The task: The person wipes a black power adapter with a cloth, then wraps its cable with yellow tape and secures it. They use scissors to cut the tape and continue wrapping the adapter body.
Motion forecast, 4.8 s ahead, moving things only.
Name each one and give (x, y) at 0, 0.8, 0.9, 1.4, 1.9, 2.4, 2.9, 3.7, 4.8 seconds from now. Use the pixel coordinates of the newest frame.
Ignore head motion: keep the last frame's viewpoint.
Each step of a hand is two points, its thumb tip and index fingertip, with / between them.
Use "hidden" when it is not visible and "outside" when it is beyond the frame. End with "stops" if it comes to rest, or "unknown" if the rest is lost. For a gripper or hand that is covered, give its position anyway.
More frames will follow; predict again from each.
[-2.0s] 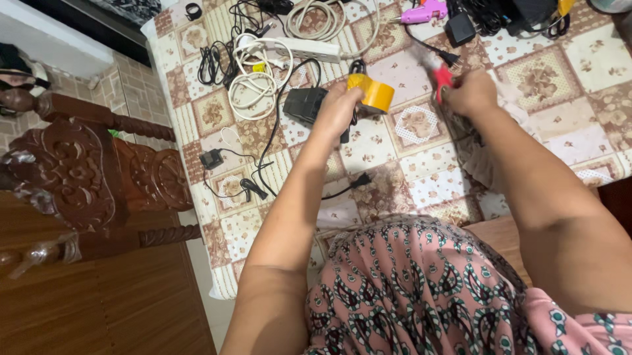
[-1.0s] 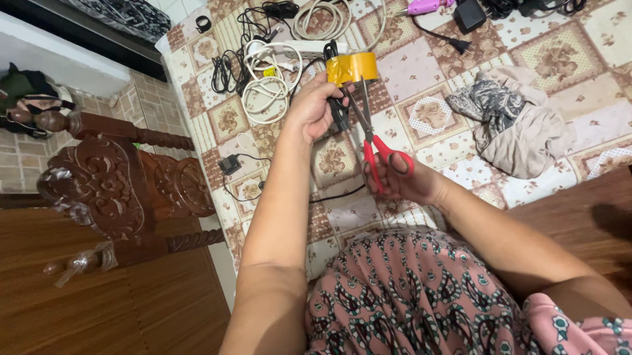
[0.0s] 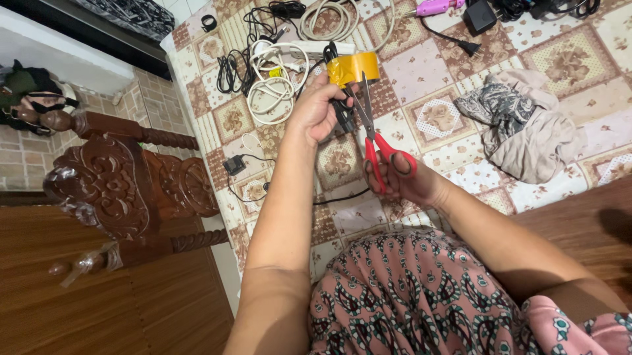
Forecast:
red-handled scissors: (373, 138) (377, 121) (377, 121) (391, 128) (396, 128) (398, 126) (405, 117) (435, 143) (435, 143)
roll of yellow tape: (364, 67) (385, 85) (387, 85) (403, 92) (409, 93) (410, 92) (410, 94) (398, 71) (398, 71)
black power adapter with cables: (304, 97) (313, 107) (314, 108) (324, 106) (329, 106) (330, 107) (330, 111) (318, 113) (319, 118)
left hand: (341, 96)/(344, 66) (358, 105)/(362, 79) (361, 106)/(365, 80) (379, 110)/(385, 84) (386, 110)/(392, 91) (389, 115)/(396, 99) (390, 119)/(397, 101) (365, 122)/(369, 98) (360, 112)/(369, 103)
right hand: (405, 155)/(370, 170) (397, 135)/(372, 154) (397, 135)/(373, 154) (392, 146)/(384, 158) (405, 139)/(396, 166) (409, 137)/(392, 156) (402, 131)/(399, 145) (372, 112)/(370, 85) (362, 104)/(361, 110)

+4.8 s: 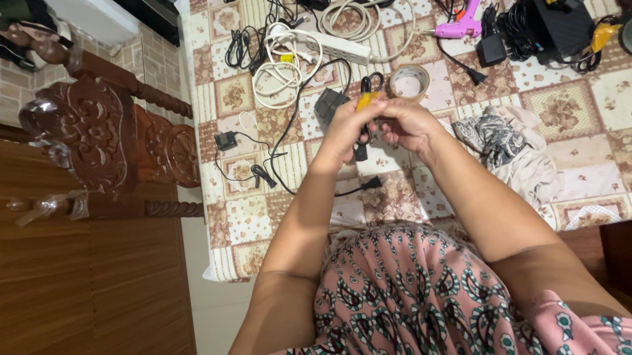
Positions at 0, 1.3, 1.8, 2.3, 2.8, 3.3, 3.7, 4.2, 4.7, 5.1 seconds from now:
black power adapter with cables: (331, 106) (350, 120) (353, 121) (397, 117) (390, 113) (383, 115) (367, 131) (332, 117) (397, 118) (360, 125)
left hand: (373, 109)/(382, 103) (409, 163)/(396, 122) (395, 163)/(395, 132) (287, 145)/(270, 128) (289, 145)/(286, 143) (284, 132)/(272, 126) (278, 106)/(305, 114) (284, 199)/(308, 159) (225, 129)/(241, 131) (268, 131)/(261, 122)
right hand: (376, 102)/(373, 108) (445, 122)/(394, 131) (406, 138)/(402, 142) (447, 100)/(445, 107) (410, 155)/(428, 151) (372, 184)/(371, 168) (300, 109)/(295, 78) (338, 151)/(334, 150) (315, 107)/(309, 107) (284, 158)/(283, 157)

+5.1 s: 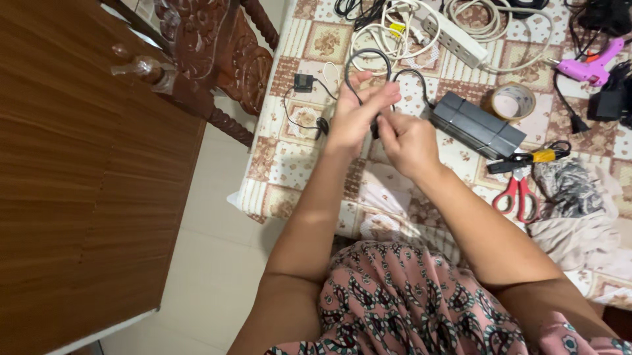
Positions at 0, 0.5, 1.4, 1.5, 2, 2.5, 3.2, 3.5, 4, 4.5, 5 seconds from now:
black power adapter with cables: (478, 126) (461, 127) (468, 141) (470, 141) (467, 140) (466, 138) (468, 132) (467, 129) (467, 131) (462, 127) (453, 124)
left hand: (383, 87)/(373, 75) (273, 57)/(289, 73) (354, 158)/(351, 153) (355, 152)/(353, 152) (359, 157)/(354, 159) (366, 148)/(354, 161) (353, 103)/(353, 118) (353, 107)/(357, 123) (348, 117)/(346, 149) (327, 95)/(321, 118) (312, 62)/(321, 84)
right hand: (380, 121)/(378, 119) (352, 149)/(352, 149) (366, 128)/(375, 126) (370, 126)/(381, 124) (364, 144)/(355, 121) (370, 138)/(367, 134) (368, 135)/(368, 129) (393, 128)/(390, 126) (424, 110)/(424, 109) (396, 139)/(386, 115) (386, 115)/(375, 112)

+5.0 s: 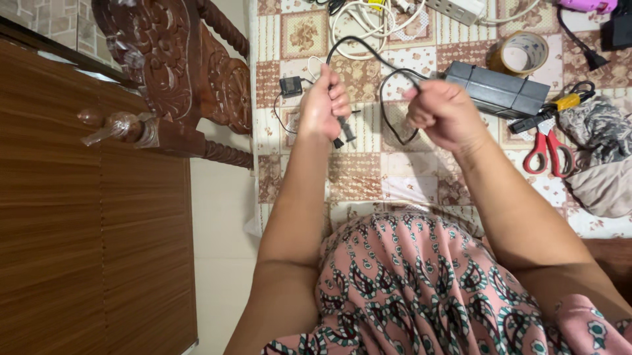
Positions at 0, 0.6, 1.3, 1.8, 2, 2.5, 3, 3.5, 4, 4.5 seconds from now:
left hand: (321, 63)/(336, 83) (326, 52)/(330, 63) (379, 80)/(374, 81) (358, 73)/(361, 80) (395, 99)/(385, 111) (405, 127)/(402, 129) (355, 92)/(364, 104) (380, 98)/(381, 102) (342, 81)/(344, 93) (379, 118)/(371, 129)
right hand: (422, 99)/(408, 99) (383, 148)/(378, 152) (382, 129)/(382, 132) (405, 131)/(404, 132) (408, 117)/(410, 113) (401, 112)/(402, 106) (418, 93)/(410, 86) (384, 124)/(378, 115) (380, 138)/(378, 139) (381, 131)/(390, 123)

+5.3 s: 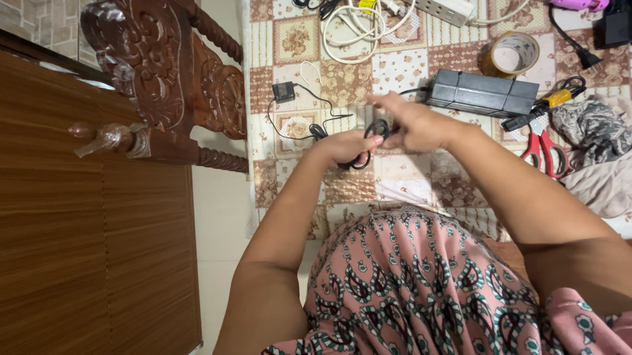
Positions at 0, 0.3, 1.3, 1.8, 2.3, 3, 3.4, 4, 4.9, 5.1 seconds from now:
black power adapter with cables: (484, 94) (483, 94) (490, 101) (482, 102) (474, 103) (458, 89) (458, 89) (455, 83) (453, 85) (459, 87)
left hand: (379, 139)/(371, 153) (382, 146)/(373, 161) (398, 104)/(401, 113) (406, 102)/(408, 111) (375, 101)/(378, 110) (415, 126)/(409, 136) (384, 114)/(386, 125) (428, 145)/(429, 148) (418, 130)/(431, 138) (432, 134)/(444, 147)
right hand: (390, 146)/(372, 102) (380, 150)/(374, 139) (405, 108)/(401, 104) (408, 121)/(400, 108) (454, 137)/(438, 92) (452, 128)/(427, 105) (461, 117)/(430, 101) (462, 114)/(429, 100) (420, 154)/(423, 157) (427, 159)/(435, 161)

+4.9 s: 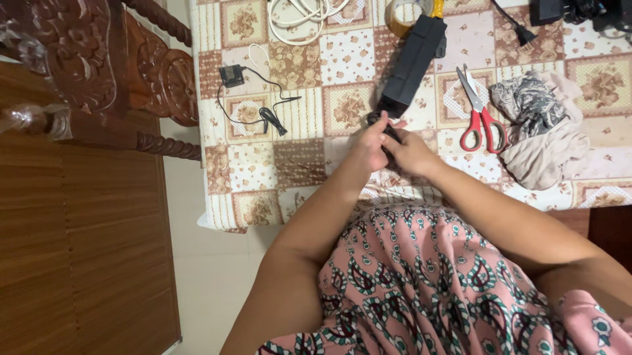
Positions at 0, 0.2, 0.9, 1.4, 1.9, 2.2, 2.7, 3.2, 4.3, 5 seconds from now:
roll of yellow tape: (407, 16) (407, 16) (407, 16) (407, 16) (407, 16) (407, 16) (407, 16) (407, 16) (407, 16) (370, 22)
black power adapter with cables: (412, 66) (418, 68) (406, 92) (361, 147) (330, 97) (336, 66) (347, 61) (335, 68) (328, 71) (321, 67)
left hand: (382, 113)/(395, 121) (396, 116)/(408, 129) (378, 141)/(380, 147) (337, 197)/(336, 204) (363, 134)/(362, 144) (376, 93)/(388, 94) (400, 97)/(408, 112) (391, 135)/(388, 84) (382, 130)/(377, 101) (367, 114)/(369, 105)
right hand: (383, 137)/(388, 140) (391, 142)/(399, 143) (382, 101)/(420, 83) (340, 160)/(350, 156) (330, 107)/(344, 91) (376, 104)/(379, 101) (405, 107)/(408, 100) (396, 117)/(397, 106) (386, 125)/(388, 106) (387, 31)/(399, 32)

